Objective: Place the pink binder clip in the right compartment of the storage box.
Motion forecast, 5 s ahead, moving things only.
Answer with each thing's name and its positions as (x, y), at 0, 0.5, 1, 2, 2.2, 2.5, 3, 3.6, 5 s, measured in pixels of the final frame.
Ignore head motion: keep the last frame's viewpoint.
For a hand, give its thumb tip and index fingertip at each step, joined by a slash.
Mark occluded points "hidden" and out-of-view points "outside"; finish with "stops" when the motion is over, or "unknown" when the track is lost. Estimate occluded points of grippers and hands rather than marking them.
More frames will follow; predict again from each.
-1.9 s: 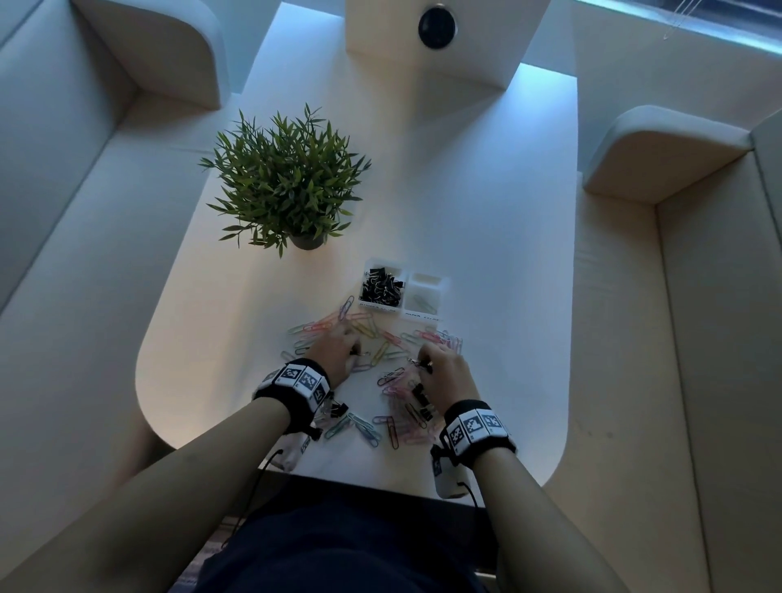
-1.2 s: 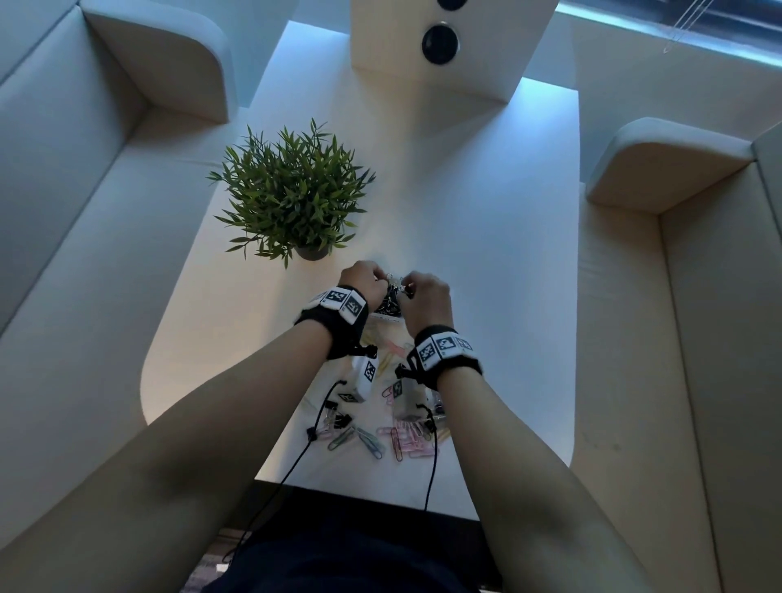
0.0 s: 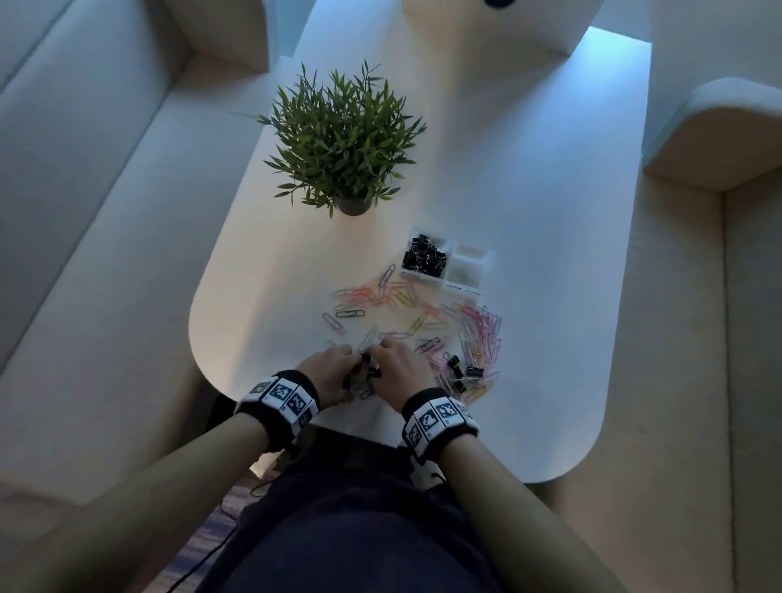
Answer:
black binder clip: (373, 370) (391, 351) (454, 248) hidden hidden hidden hidden hidden hidden
black binder clip: (364, 358) (364, 355) (388, 318) (433, 247) (436, 248) hidden hidden hidden hidden
black binder clip: (474, 372) (474, 372) (474, 372) (474, 372) (474, 372) (475, 371) (491, 366) (513, 368) (479, 317)
black binder clip: (453, 362) (453, 362) (453, 362) (453, 362) (453, 362) (453, 362) (456, 369) (461, 370) (429, 242)
left hand: (352, 394)/(355, 369) (337, 352)/(343, 348) (370, 355)/(372, 325) (431, 253)/(438, 244) (430, 244)/(439, 238) (457, 347)/(472, 342) (444, 350)/(458, 345) (467, 351)/(459, 355) (434, 247)/(430, 242)
right hand: (378, 371)/(372, 361) (387, 358)/(383, 341) (444, 253)/(449, 236) (490, 337)/(489, 325) (489, 351)/(486, 337) (470, 381)/(470, 371) (482, 368)/(484, 356) (523, 362)/(513, 362) (470, 318)/(469, 314)

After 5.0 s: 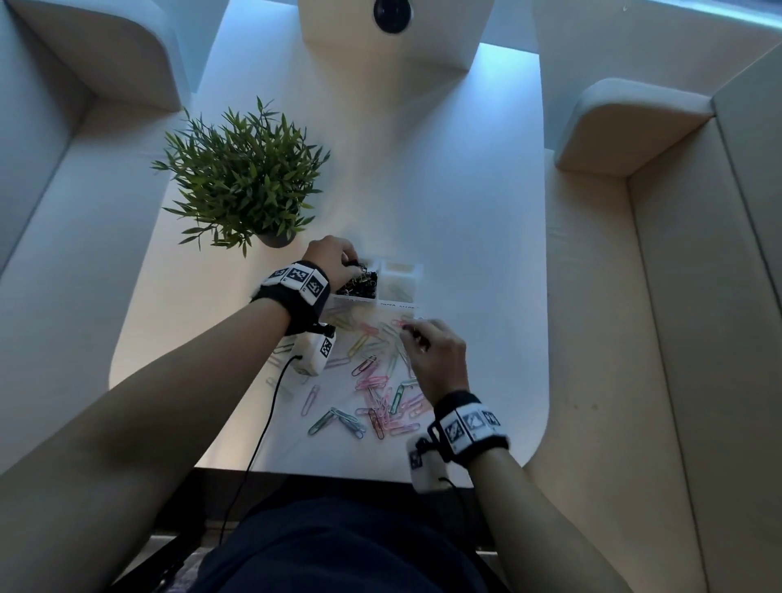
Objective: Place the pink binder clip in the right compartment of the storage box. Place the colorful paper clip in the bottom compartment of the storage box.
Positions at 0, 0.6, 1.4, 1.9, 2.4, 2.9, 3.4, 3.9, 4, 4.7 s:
black binder clip: (413, 331) (360, 279) hidden hidden hidden hidden hidden hidden hidden hidden
black binder clip: (354, 265) (339, 272) hidden hidden hidden hidden hidden hidden hidden hidden
colorful paper clip: hidden hidden (353, 344) (377, 342) (401, 275) (395, 278) hidden hidden hidden hidden
bunch of colorful paper clips: hidden hidden (327, 317) (327, 331) (326, 334) (336, 325) (414, 270) (414, 284) (409, 283) hidden
left hand: (359, 270)/(355, 265) (332, 278)/(348, 267) (324, 321)/(320, 318) (312, 330)/(317, 327) (310, 331)/(313, 330) (327, 324)/(330, 327) (402, 276)/(410, 273) (406, 283)/(407, 286) (401, 313)/(408, 312) (333, 373)/(349, 351)
right hand: (403, 334)/(403, 330) (359, 292)/(355, 273) (371, 354)/(359, 355) (379, 344)/(375, 344) (416, 276)/(409, 276) (420, 266)/(416, 263) (489, 349)/(484, 340) (427, 359)/(441, 331) (424, 354)/(430, 336) (419, 337)/(414, 330)

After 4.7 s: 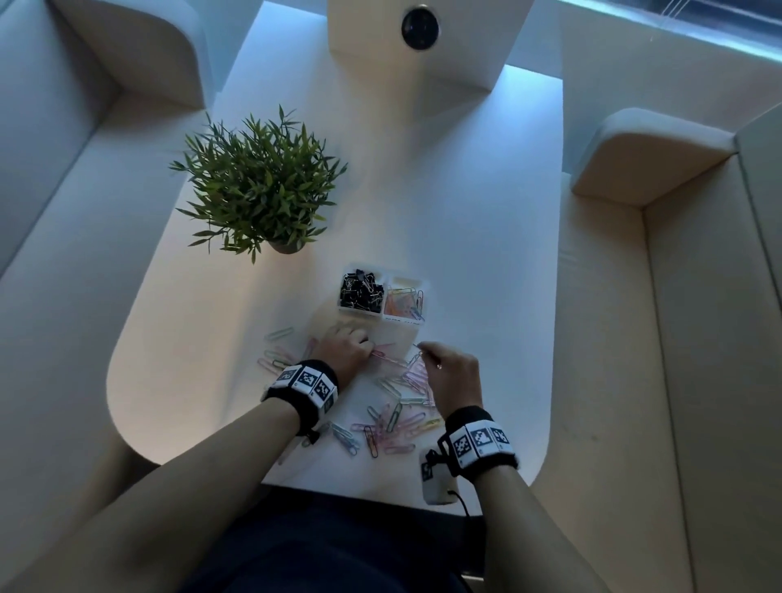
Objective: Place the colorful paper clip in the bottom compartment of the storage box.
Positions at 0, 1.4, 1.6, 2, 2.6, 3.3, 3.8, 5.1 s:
pink paper clip: hidden (426, 375) (426, 375) (412, 380) (427, 328) hidden hidden hidden
left hand: (332, 385)/(349, 364) (416, 302)/(416, 302) (400, 366)/(415, 346) (374, 383)/(377, 383) (367, 368)/(372, 364) (428, 295)/(436, 296) (375, 392)/(382, 384) (401, 312)/(409, 294)
right hand: (422, 357)/(417, 349) (444, 422)/(453, 392) (432, 420)/(438, 385) (422, 383)/(421, 384) (429, 343)/(428, 343) (410, 392)/(418, 374) (420, 384)/(416, 387) (406, 409)/(420, 393)

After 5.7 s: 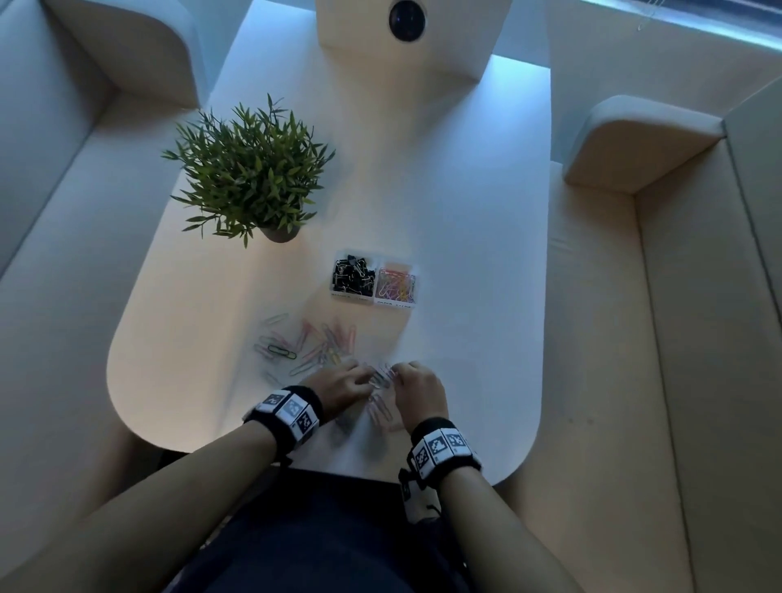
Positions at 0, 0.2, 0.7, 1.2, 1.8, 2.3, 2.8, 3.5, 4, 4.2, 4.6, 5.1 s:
colorful paper clips: (384, 377) (384, 369) (407, 282) hidden hidden hidden hidden hidden hidden hidden hidden hidden
pink paper clip: hidden hidden (397, 375) (397, 375) (394, 375) (413, 298) hidden hidden hidden hidden hidden hidden
pink paper clip: hidden hidden hidden hidden hidden (389, 379) (389, 379) (389, 379) (389, 379) (370, 389) (382, 398) (419, 354)
blue paper clips: (342, 420) (342, 420) (342, 420) (342, 420) (342, 420) (342, 420) (342, 420) (342, 420) (345, 425) (348, 422) (355, 412) (401, 283)
left hand: (349, 400)/(357, 399) (347, 394)/(361, 388) (376, 337)/(375, 339) (405, 283)/(402, 285) (340, 384)/(346, 384) (353, 384)/(354, 377) (353, 373)/(356, 377) (395, 277)/(391, 278) (315, 442)/(334, 418) (314, 445)/(323, 432) (339, 396)/(347, 395) (396, 288)/(394, 291)
right hand: (400, 379)/(394, 382) (400, 378)/(393, 378) (406, 286)/(404, 284) (401, 390)/(407, 365) (398, 379)/(395, 382) (415, 310)/(410, 303) (402, 378)/(412, 376) (428, 351)/(422, 342) (397, 376)/(378, 345) (388, 434)/(371, 404) (390, 412)/(394, 415) (415, 367)/(412, 359)

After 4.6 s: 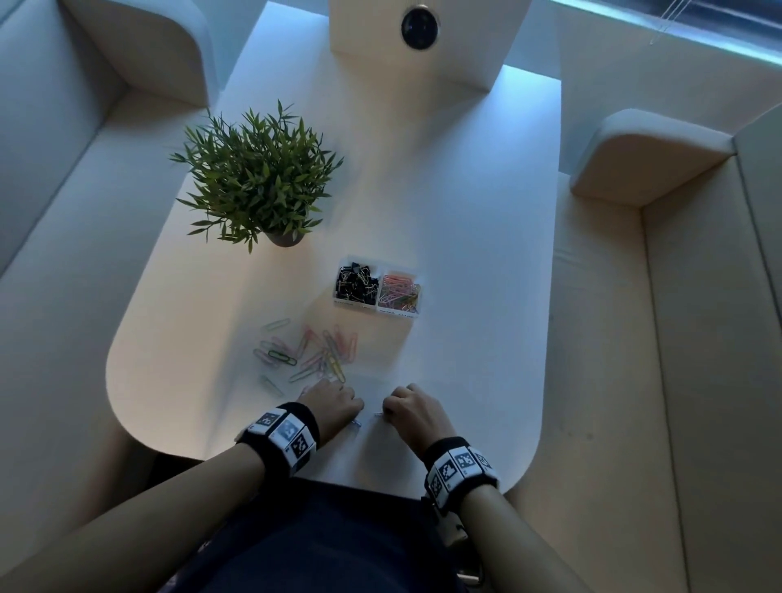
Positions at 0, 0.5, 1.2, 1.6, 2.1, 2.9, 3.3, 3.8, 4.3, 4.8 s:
pink paper clip: (381, 415) (421, 372) hidden hidden hidden hidden hidden hidden hidden hidden
blue paper clips: (353, 422) (404, 293) hidden hidden hidden hidden hidden hidden hidden hidden
green paper clip: (310, 424) (310, 424) (310, 424) (310, 398) (315, 390) (376, 294) hidden hidden hidden hidden
pink paper clip: (401, 436) (401, 436) (401, 436) (334, 395) (295, 363) (386, 281) hidden hidden hidden hidden
left hand: (338, 405)/(346, 404) (399, 298)/(396, 301) (310, 417)/(306, 374) (307, 407)/(301, 402) (294, 396)/(309, 376) (368, 304)/(377, 301) (396, 293)/(406, 282) (253, 352)/(272, 333) (273, 353)/(274, 350) (277, 345)/(274, 346)
right hand: (389, 423)/(393, 426) (416, 378)/(412, 370) (415, 413)/(407, 386) (368, 403)/(363, 403) (348, 366)/(347, 365) (413, 296)/(402, 300) (454, 324)/(459, 311) (338, 377)/(350, 346) (348, 366)/(347, 358) (353, 385)/(347, 378)

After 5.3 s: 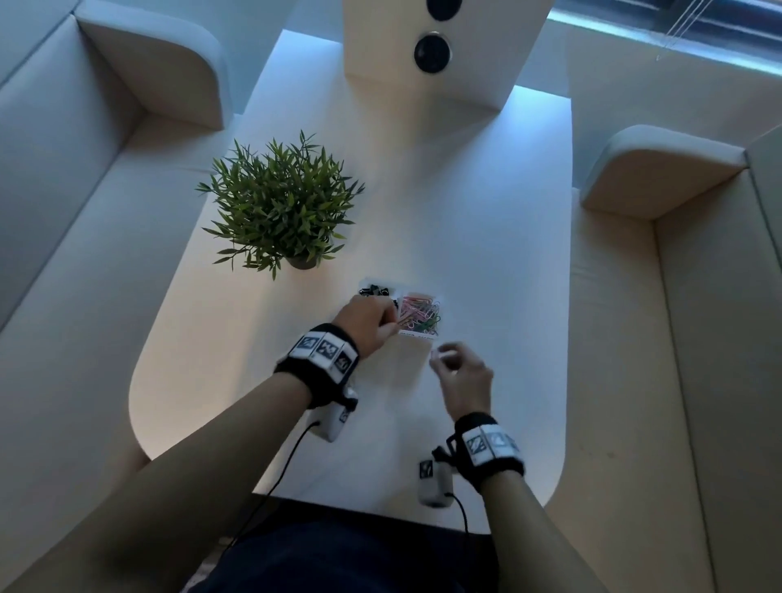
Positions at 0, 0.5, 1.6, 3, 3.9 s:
bunch of green and pale paper clips: (397, 312) (420, 311) hidden hidden hidden
left hand: (396, 326)/(391, 328) (429, 311)/(414, 315) (313, 372)/(323, 371) (404, 292)/(404, 287) (335, 385)/(338, 381)
right hand: (430, 362)/(433, 360) (429, 308)/(429, 311) (355, 368)/(357, 375) (395, 382)/(404, 366) (360, 362)/(357, 370)

